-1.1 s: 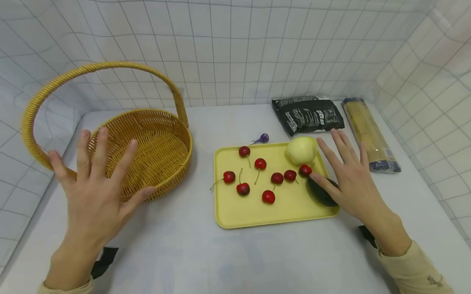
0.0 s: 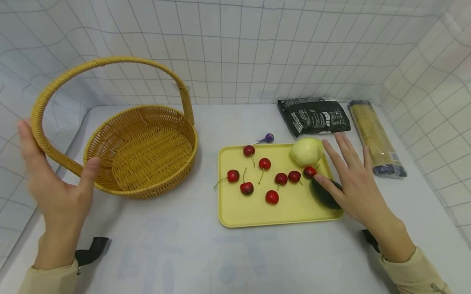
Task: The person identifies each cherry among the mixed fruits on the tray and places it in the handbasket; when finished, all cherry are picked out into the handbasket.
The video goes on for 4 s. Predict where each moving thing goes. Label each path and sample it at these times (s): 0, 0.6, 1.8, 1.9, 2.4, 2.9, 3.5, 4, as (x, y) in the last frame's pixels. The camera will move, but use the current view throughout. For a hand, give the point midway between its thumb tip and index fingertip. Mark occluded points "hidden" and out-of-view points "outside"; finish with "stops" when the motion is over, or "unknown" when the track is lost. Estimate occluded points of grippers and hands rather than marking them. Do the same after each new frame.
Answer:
left hand: (58, 142) (85, 147) (91, 150) stops

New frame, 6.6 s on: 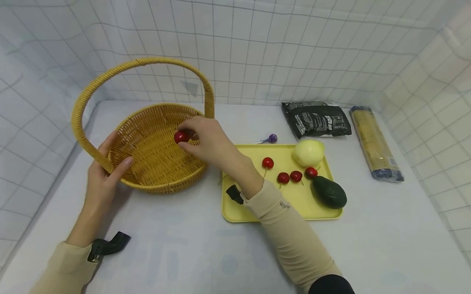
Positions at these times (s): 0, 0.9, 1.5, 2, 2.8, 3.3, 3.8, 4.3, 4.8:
dark red cherry: (181, 137) (155, 140) stops
red cherry with dark patch: (236, 173) (236, 173) (236, 173) (236, 173) (236, 173) (236, 173) (236, 167) (235, 148) (235, 138)
right hand: (173, 138) (181, 128) (204, 134) (229, 150) (221, 155) (224, 165) (226, 169) (224, 151) (224, 140)

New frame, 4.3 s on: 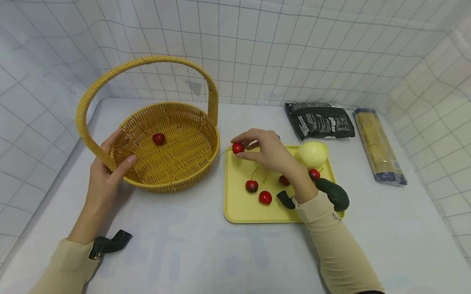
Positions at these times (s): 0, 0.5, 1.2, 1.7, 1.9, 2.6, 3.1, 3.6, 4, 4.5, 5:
red cherry with dark patch: (238, 148) (239, 138) (202, 135) (196, 137) (181, 142) stops
right hand: (227, 151) (227, 140) (193, 136) (195, 132) (198, 129) (198, 132) (234, 143) (254, 141) (251, 140) (246, 138) (240, 138)

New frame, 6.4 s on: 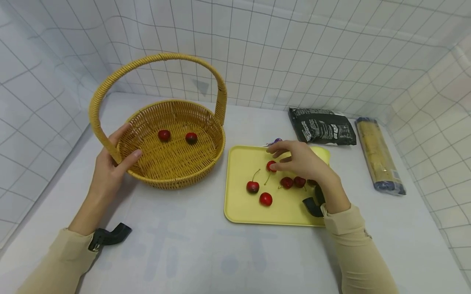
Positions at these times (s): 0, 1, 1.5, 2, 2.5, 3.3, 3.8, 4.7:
bright red cherry: (271, 167) (268, 165) (260, 156) (236, 147) (212, 140) (203, 134) stops
right hand: (262, 160) (259, 167) (252, 159) (227, 149) (203, 142) (207, 133) (221, 137) (243, 159)

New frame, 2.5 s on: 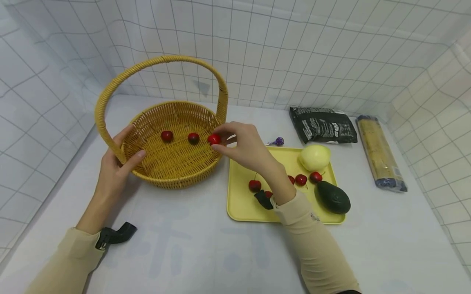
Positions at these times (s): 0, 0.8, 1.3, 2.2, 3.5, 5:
bright red cherry: (214, 140) (205, 134) stops
right hand: (206, 142) (209, 133) (223, 137) (244, 158) (248, 184) (248, 186)

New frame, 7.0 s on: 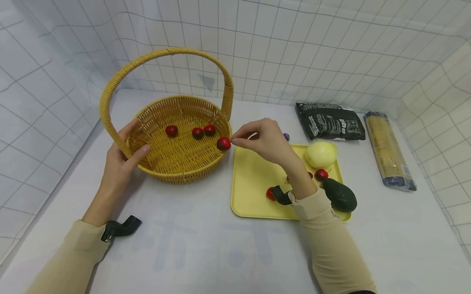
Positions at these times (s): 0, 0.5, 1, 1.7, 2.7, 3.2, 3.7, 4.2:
red cherry with dark patch: (224, 144) (207, 137) (188, 134) (192, 140) stops
bright red cherry: (271, 194) (271, 194) (271, 194) (271, 194) (271, 194) (271, 194) (271, 192) (266, 184)
right hand: (225, 142) (208, 136) (189, 131) (217, 132) (252, 163) (260, 184) (261, 193) (257, 187)

